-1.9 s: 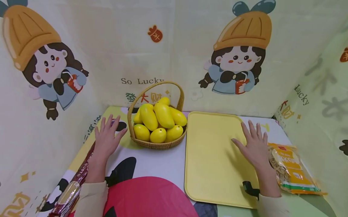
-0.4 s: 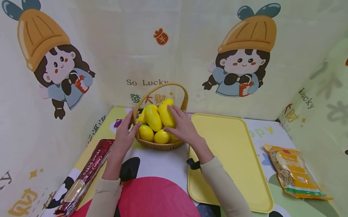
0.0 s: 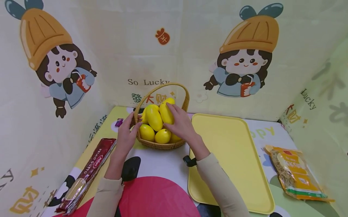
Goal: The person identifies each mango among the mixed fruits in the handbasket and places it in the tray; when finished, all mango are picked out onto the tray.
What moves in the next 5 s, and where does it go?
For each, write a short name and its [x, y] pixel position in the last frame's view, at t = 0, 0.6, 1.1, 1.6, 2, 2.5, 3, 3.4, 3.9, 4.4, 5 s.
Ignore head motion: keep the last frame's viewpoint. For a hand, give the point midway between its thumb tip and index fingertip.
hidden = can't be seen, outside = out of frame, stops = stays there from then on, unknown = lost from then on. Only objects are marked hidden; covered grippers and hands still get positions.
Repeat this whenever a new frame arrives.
yellow mango: [166, 113] [175, 111] [200, 118] [203, 125] [204, 125] [200, 121] stops
yellow mango: [182, 117] [182, 117] [182, 117] [182, 117] [182, 117] [182, 117] [182, 117] [182, 117] [179, 117] [186, 116] [206, 117]
right hand: [164, 114] [174, 112] [199, 118] [205, 125] [207, 126] [202, 124] [201, 120] [188, 115] [181, 117] [189, 116] [209, 118]

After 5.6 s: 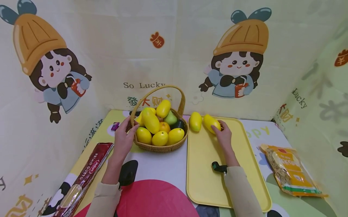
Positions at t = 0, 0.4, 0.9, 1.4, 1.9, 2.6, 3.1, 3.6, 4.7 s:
yellow mango: [212, 124] [211, 126] [208, 123] [206, 123] stops
yellow mango: [176, 136] [176, 136] [176, 136] [176, 136] [176, 136] [176, 136] [175, 136] [176, 135] [194, 121]
right hand: [216, 123] [217, 123] [211, 124] [208, 124] [205, 123] [180, 127] [172, 135] [173, 133] [198, 122]

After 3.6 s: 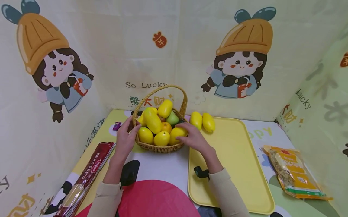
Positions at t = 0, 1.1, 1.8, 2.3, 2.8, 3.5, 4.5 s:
yellow mango: [178, 135] [196, 122] [221, 120] [225, 124] [220, 123] [219, 121] [221, 124]
right hand: [175, 133] [200, 123] [226, 120] [228, 124] [224, 125] [215, 123] [166, 134]

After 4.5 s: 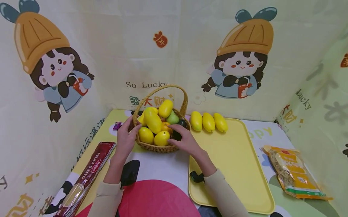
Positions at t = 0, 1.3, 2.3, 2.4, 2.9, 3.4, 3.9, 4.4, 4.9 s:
yellow mango: [162, 139] [169, 133] [216, 116] [221, 116] [236, 121] [237, 125] [233, 123] stops
right hand: [167, 134] [170, 130] [221, 112] [225, 111] [239, 116] [242, 121] [238, 125] [239, 125] [233, 121]

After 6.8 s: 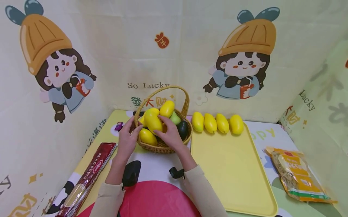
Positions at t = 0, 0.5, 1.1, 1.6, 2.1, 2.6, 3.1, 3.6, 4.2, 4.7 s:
yellow mango: [153, 122] [153, 122] [159, 122] [165, 126] [181, 125] [198, 130] [203, 139] [203, 143] [202, 143] [201, 138]
right hand: [155, 124] [153, 122] [159, 122] [165, 124] [181, 125] [198, 130] [203, 139] [203, 139] [202, 136] [193, 133]

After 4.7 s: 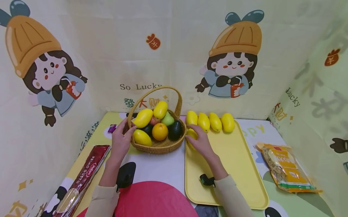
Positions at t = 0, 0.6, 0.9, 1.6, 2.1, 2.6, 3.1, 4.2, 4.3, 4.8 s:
yellow mango: [160, 110] [160, 110] [160, 110] [159, 110] [160, 112] [158, 111] [163, 115] [195, 127] [198, 128] [208, 135]
right hand: [187, 132] [172, 123] [168, 115] [157, 109] [156, 112] [158, 113] [163, 116] [198, 128] [201, 129] [210, 135]

